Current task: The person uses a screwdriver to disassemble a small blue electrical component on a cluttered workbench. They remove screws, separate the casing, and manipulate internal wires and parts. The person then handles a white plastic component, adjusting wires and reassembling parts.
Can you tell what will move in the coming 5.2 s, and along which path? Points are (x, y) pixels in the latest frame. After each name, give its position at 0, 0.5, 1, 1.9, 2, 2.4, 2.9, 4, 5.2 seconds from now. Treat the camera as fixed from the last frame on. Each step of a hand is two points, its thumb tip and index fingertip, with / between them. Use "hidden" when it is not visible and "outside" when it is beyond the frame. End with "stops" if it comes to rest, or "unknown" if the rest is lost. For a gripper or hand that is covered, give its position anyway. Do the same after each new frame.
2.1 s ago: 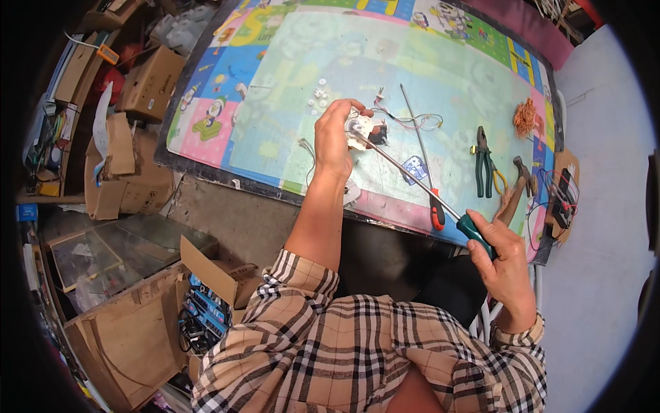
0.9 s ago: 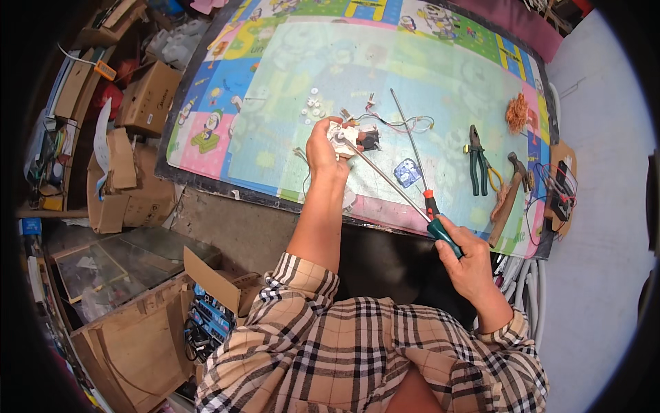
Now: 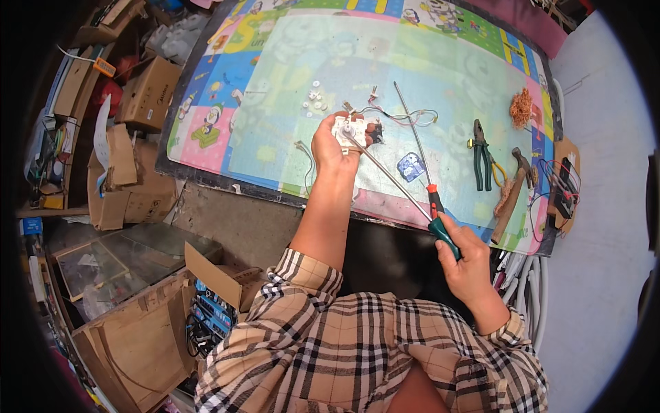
green-handled screwdriver: (408, 196) (400, 194) (411, 183) (447, 154) (453, 153) (459, 148) (454, 160) (439, 163) (405, 185)
white plastic housing: (350, 132) (349, 138) (351, 134) hidden hidden hidden hidden hidden (332, 113)
left hand: (330, 116)/(344, 113) (331, 125)/(341, 122) (333, 119)/(344, 116) (266, 74)/(260, 72) (266, 71)/(262, 68) (269, 67)/(269, 66) (270, 72)/(271, 70) (286, 88)/(287, 83) (308, 89)/(331, 87)
right hand: (440, 244)/(444, 214) (432, 248)/(435, 219) (441, 241)/(448, 213) (461, 200)/(461, 194) (465, 198)/(464, 193) (471, 194)/(472, 187) (466, 207)/(467, 201) (457, 210)/(458, 203) (442, 238)/(441, 210)

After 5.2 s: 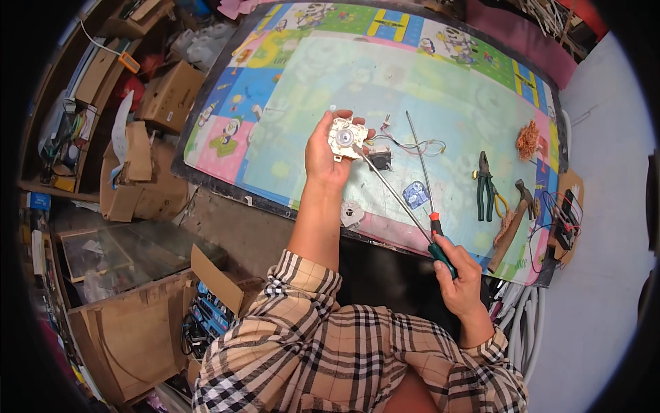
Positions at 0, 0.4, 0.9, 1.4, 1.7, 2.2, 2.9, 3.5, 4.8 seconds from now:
green-handled screwdriver: (408, 212) (406, 208) (404, 211) (396, 213) (393, 212) (390, 215) (403, 214) (398, 214) (395, 218)
white plastic housing: (346, 138) (343, 140) (345, 139) (345, 140) (344, 141) (343, 144) (341, 143) (346, 144) (356, 156)
left hand: (326, 114)/(348, 114) (323, 115)/(344, 116) (329, 111)/(350, 116) (325, 116)/(342, 118) (325, 119)/(341, 121) (327, 124)/(339, 125) (325, 124)/(342, 125) (332, 123)/(345, 126) (349, 134)/(355, 137)
right hand: (439, 263)/(440, 237) (436, 261)/(436, 234) (439, 262)/(436, 232) (423, 265)/(423, 237) (417, 260)/(419, 234) (412, 257)/(413, 234) (434, 261)/(432, 233) (424, 263)/(421, 236) (406, 254)/(418, 259)

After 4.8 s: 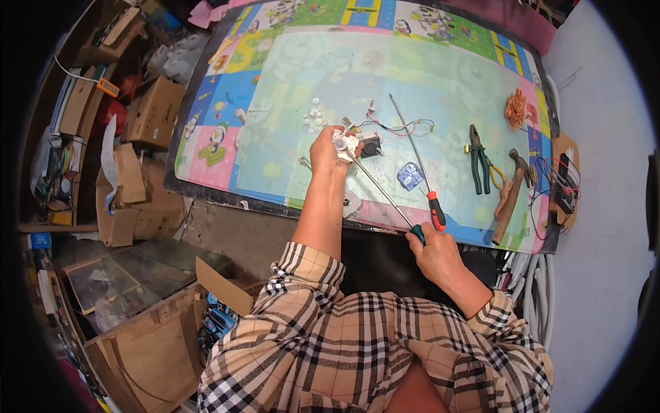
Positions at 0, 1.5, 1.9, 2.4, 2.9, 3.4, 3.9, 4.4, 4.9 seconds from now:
green-handled screwdriver: (392, 202) (391, 204) (399, 207) (411, 195) (401, 196) (400, 192) (401, 181) stops
white plastic housing: (344, 146) (343, 145) (342, 149) (335, 144) (344, 137) (347, 130) (344, 131) stops
left hand: (334, 124)/(341, 127) (332, 128)/(342, 129) (333, 133)/(342, 133) (323, 131)/(340, 128) (329, 118)/(345, 116) (327, 109)/(345, 101) (325, 110)/(341, 94) (321, 113)/(344, 106) (321, 112)/(343, 108)
right hand: (408, 237)/(421, 241) (407, 235)/(419, 238) (416, 231)/(422, 242) (439, 233)/(440, 237) (425, 236)/(426, 232) (425, 232)/(426, 227) (428, 229)/(428, 220) (425, 230)/(425, 221) (427, 228)/(426, 215)

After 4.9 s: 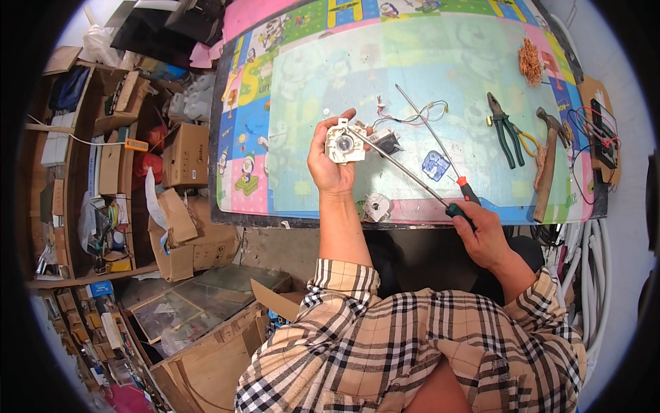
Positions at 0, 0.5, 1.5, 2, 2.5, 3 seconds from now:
left hand: (320, 128)/(340, 118) (321, 127)/(339, 117) (331, 130)/(353, 121) (328, 128)/(348, 118) (331, 126)/(352, 116) (329, 129)/(348, 111)
right hand: (454, 220)/(453, 206) (455, 218)/(456, 199) (455, 218)/(456, 195) (456, 218)/(456, 193) (456, 216)/(457, 192) (459, 212)/(462, 188)

